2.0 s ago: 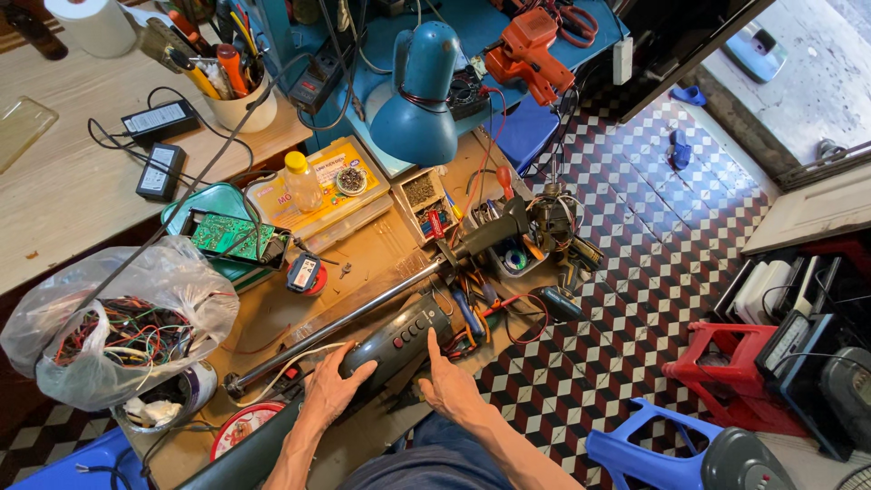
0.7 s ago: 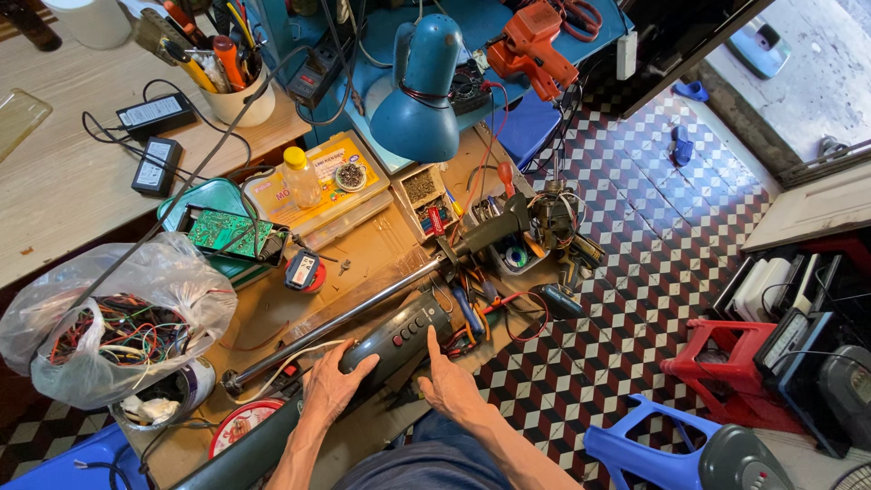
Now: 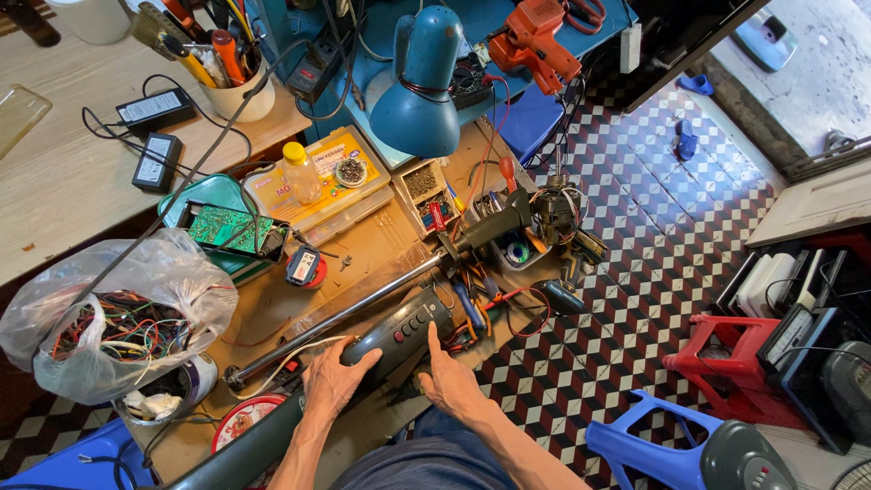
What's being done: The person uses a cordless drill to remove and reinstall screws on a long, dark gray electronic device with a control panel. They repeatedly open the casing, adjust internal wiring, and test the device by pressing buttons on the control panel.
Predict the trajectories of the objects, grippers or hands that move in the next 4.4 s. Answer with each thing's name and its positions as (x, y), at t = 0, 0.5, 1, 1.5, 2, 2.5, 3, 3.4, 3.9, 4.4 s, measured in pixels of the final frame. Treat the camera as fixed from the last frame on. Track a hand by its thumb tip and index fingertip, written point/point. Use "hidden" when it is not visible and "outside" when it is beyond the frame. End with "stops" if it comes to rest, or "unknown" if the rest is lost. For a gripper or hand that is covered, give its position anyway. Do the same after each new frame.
left hand: (378, 354)/(350, 338) (380, 369)/(346, 343) (367, 406)/(320, 362) (365, 380)/(325, 365) (365, 383)/(308, 381) (409, 385)/(395, 373) (433, 383)/(419, 364) (321, 444)/(303, 453) (291, 444)/(323, 430) (350, 250)/(351, 248)
right hand: (423, 378)/(440, 323) (421, 382)/(437, 325) (428, 383)/(443, 327) (437, 389)/(435, 333) (450, 381)/(429, 331) (465, 363)/(458, 354) (478, 355)/(471, 346) (460, 341)/(455, 335) (438, 363)/(438, 368) (414, 266)/(411, 265)

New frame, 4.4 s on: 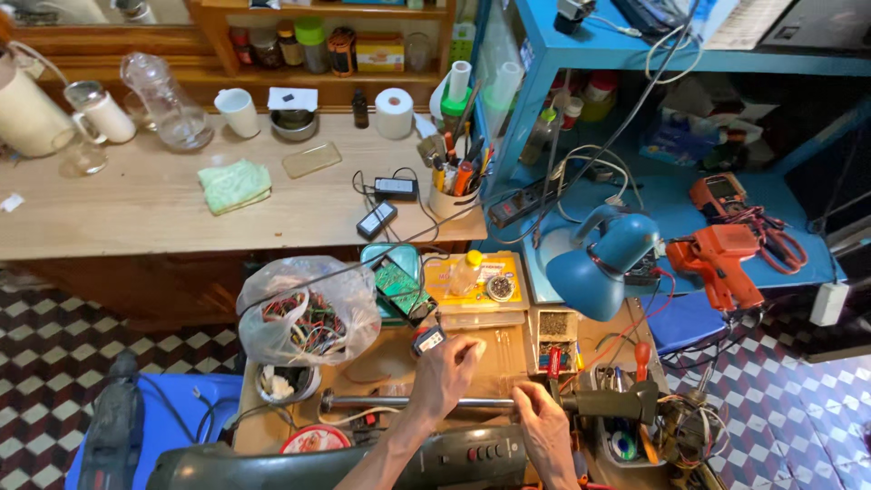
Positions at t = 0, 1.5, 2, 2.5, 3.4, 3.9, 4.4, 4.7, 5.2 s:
black power cord with plug: (370, 259) (407, 231) (407, 218) (143, 191) (237, 339) (277, 401) stops
left hand: (476, 349)/(476, 347) (512, 204)/(504, 201) (512, 177)/(499, 180) (135, 161)/(151, 152) (243, 341)/(240, 333) (301, 478)/outside (326, 435)/(313, 475) (324, 444)/outside outside/(306, 482)
right hand: (515, 394)/(513, 391) (481, 236)/(497, 211) (479, 242)/(497, 217) (496, 332)/(513, 297) (539, 158)/(548, 133) (517, 437)/(515, 444) (516, 425)/(544, 460) (514, 428)/(539, 469) (529, 451)/(524, 450)

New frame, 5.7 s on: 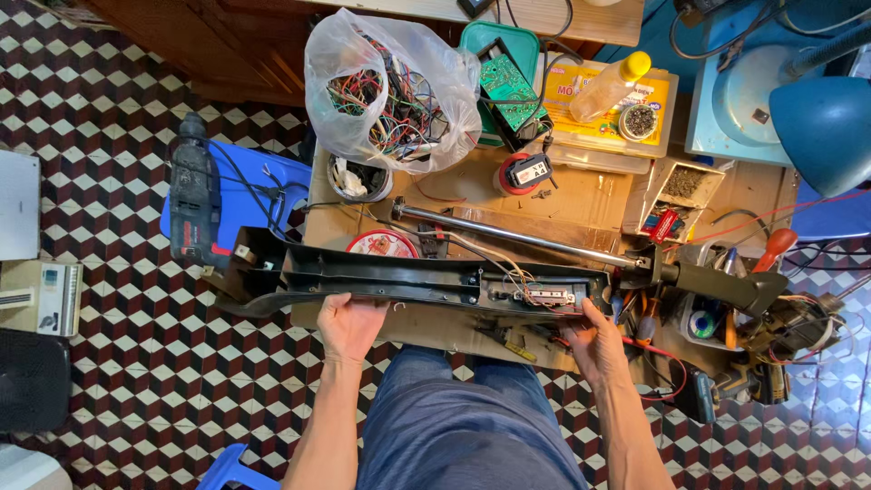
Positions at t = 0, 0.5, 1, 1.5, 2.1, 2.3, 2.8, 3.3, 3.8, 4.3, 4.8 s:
long dark gray housing with control panel: (415, 283) (431, 286) (428, 285) (437, 277) (427, 277) (423, 281) (430, 274) (421, 278) (412, 284) (408, 282) (412, 274)
left hand: (346, 293)/(356, 268) (365, 280)/(377, 275) (360, 286)/(371, 281) (365, 269)/(381, 273) (357, 267)/(374, 279) (346, 271)/(364, 286) (300, 292)/(305, 304) (261, 254)/(236, 239) (252, 241)/(243, 235) (240, 249)/(227, 230) (240, 248)/(229, 232)
right hand: (588, 301)/(579, 296) (585, 314)/(582, 309) (577, 311)/(579, 307) (581, 319)/(587, 311) (584, 321)/(585, 311) (580, 320)/(577, 310) (597, 321)/(592, 310) (612, 324)/(614, 316) (598, 317)/(599, 311) (584, 312)/(573, 308) (565, 313)/(561, 308)

